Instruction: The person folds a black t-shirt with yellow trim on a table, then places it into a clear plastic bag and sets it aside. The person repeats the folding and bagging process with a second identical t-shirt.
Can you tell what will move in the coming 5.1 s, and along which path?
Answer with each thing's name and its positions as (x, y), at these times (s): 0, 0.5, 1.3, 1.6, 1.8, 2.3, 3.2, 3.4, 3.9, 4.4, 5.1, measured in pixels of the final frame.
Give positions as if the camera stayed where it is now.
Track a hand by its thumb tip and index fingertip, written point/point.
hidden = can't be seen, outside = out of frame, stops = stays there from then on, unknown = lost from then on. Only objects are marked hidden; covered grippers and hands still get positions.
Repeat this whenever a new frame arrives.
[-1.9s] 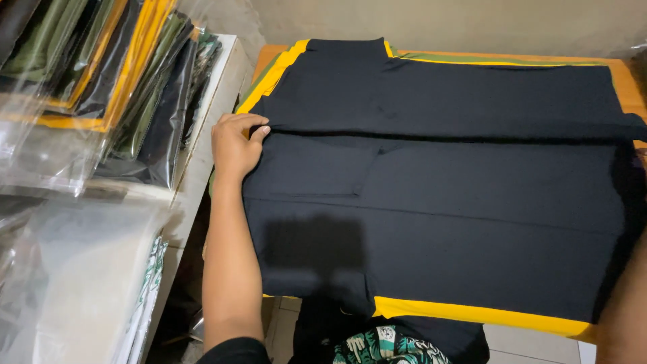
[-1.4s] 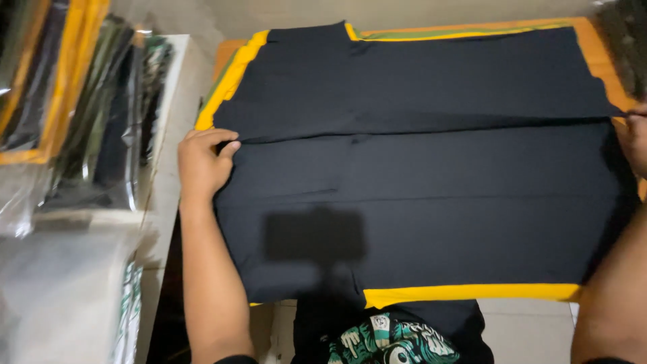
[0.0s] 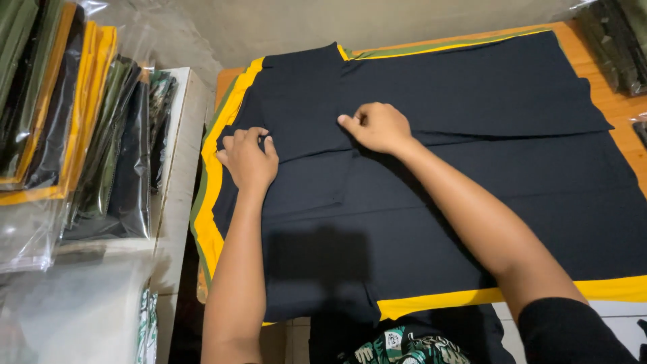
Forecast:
black t-shirt: (414, 150) (410, 146) (414, 144) (418, 145) (423, 134) (411, 150) (403, 158) (401, 158) (405, 160) (406, 158) (402, 152)
left hand: (267, 141)/(264, 137) (256, 146)/(251, 133) (267, 153)/(263, 128) (264, 170)/(247, 124) (269, 168)/(262, 133) (363, 156)/(375, 152) (308, 183)/(316, 163) (272, 184)/(281, 174) (249, 174)/(267, 167) (289, 145)/(260, 129) (392, 190)/(398, 155)
right hand: (344, 120)/(355, 128) (343, 140)/(350, 146) (347, 149)/(344, 144) (348, 147)/(346, 140) (357, 156)/(361, 146) (529, 146)/(518, 128) (600, 133)/(588, 126) (604, 131)/(592, 125) (615, 132)/(603, 127) (497, 120)/(503, 93) (565, 95)/(567, 80)

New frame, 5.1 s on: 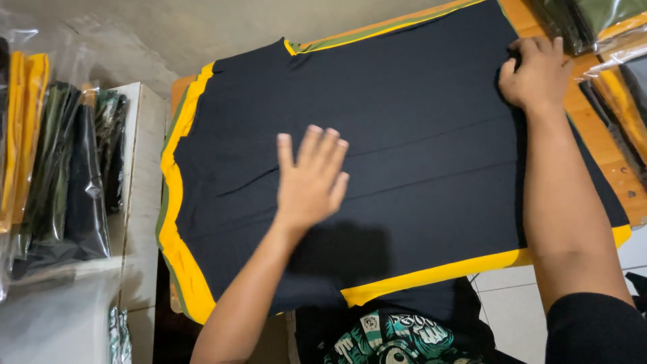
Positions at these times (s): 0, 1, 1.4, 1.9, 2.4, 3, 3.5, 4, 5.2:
black t-shirt: (364, 140) (371, 144) (325, 153) (327, 149) (323, 150) (323, 150) (317, 155) (288, 168) (256, 168)
left hand: (345, 179)/(345, 144) (345, 179)/(339, 161) (408, 151)/(395, 123) (413, 109)/(399, 109) (391, 112)/(379, 107) (418, 126)/(395, 96) (397, 174)/(382, 134) (387, 120)/(379, 107) (182, 166)/(171, 158)
right hand: (511, 63)/(513, 47) (535, 80)/(542, 80) (446, 107)/(446, 94) (438, 105)/(437, 94) (401, 123)/(398, 95) (422, 107)/(424, 79) (450, 128)/(473, 97) (399, 120)/(389, 121) (233, 205)/(228, 158)

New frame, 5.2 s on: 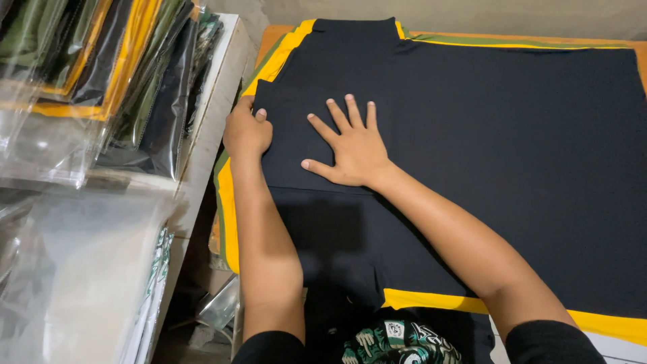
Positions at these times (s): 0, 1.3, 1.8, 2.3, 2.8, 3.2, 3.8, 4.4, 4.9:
black t-shirt: (321, 136) (324, 139) (361, 157) (560, 244) outside (521, 163) (518, 166) (526, 162) (523, 161)
left hand: (261, 110)/(250, 100) (332, 211)/(310, 145) (342, 211)/(349, 156) (455, 224)/(526, 206) (542, 255)/(561, 236) (491, 191)/(472, 192) (487, 194)/(457, 232) (479, 107)/(470, 111) (480, 76)/(477, 69)
right hand: (304, 166)/(311, 118) (374, 137)/(388, 140) (417, 159)/(423, 168) (622, 278)/(609, 247) outside (572, 84)/(564, 103) (459, 106)/(472, 76) (589, 93)/(579, 105) (572, 98)/(585, 125)

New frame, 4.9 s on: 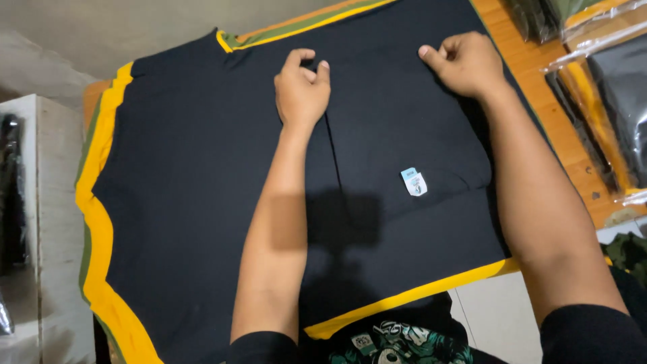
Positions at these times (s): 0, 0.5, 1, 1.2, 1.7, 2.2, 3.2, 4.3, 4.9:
left hand: (321, 64)/(315, 57) (321, 64)/(317, 57) (327, 68)/(319, 57) (326, 69)/(318, 59) (329, 74)/(315, 57) (373, 95)/(355, 60) (377, 116)/(355, 83) outside outside
right hand: (421, 50)/(443, 71) (431, 35)/(452, 64) (447, 142)/(480, 153) (458, 159)/(468, 127) (498, 142)/(499, 161) (473, 155)/(482, 177) (405, 86)/(425, 62) unknown

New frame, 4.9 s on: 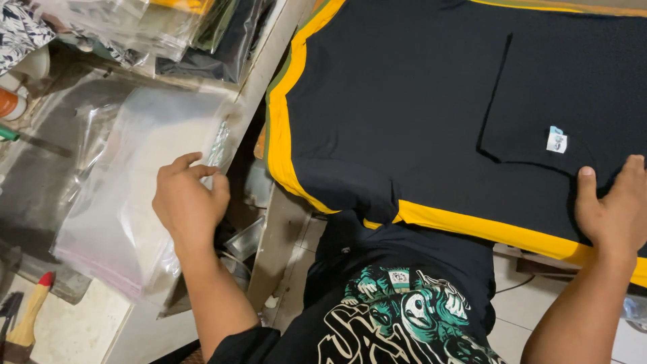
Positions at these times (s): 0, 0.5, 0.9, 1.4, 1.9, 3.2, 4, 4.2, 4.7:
black t-shirt: (566, 103) (566, 103) (566, 103) (566, 103) (550, 108) (550, 84) (533, 88) (530, 89) (532, 95)
clear plastic bag: (139, 192) (311, 149) (382, 97) (410, 78) (406, 74) stops
left hand: (216, 179)/(218, 171) (374, 150)/(375, 146) (446, 113)/(442, 101) (471, 81)/(468, 60) (545, 98)/(505, 66) (561, 86)/(570, 36) (544, 8)/outside (548, 13)/(534, 18) (557, 16)/(512, 6)
right hand: (589, 172)/(638, 158) (584, 171)/(634, 155) (586, 163)/(633, 150) (590, 162)/(635, 150) (605, 104)/(623, 115) (578, 67)/(578, 43) (551, 100)/(555, 53) (543, 104)/(558, 49) (556, 109)/(560, 46)

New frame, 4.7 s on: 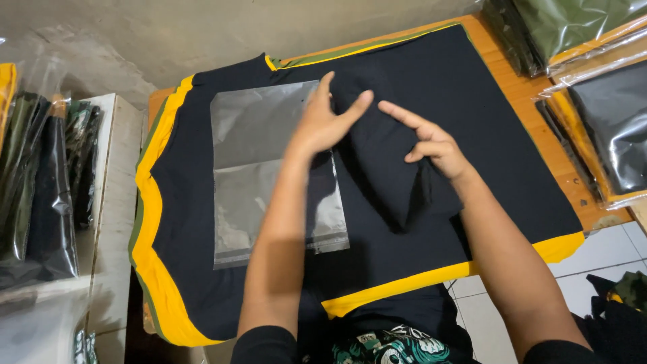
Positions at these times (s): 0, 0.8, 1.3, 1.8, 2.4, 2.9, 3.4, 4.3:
black t-shirt: (389, 150) (447, 109) (468, 153) (471, 224) (445, 237) (435, 227) (433, 204) (426, 176)
clear plastic bag: (269, 172) (353, 127) (367, 118) (370, 120) (374, 116) (388, 111) (422, 104) (430, 119)
left hand: (368, 92)/(331, 81) (368, 140)/(364, 110) (386, 174)/(380, 165) (380, 181)/(382, 176) (388, 150)/(391, 151) (409, 147)/(407, 145) (408, 138)/(423, 116) (425, 115)/(360, 99)
right hand: (413, 159)/(388, 102) (467, 115)/(457, 62) (495, 166)/(472, 110) (493, 240)/(469, 175) (468, 255)/(439, 191) (450, 246)/(430, 185) (448, 207)/(442, 156) (443, 185)/(445, 127)

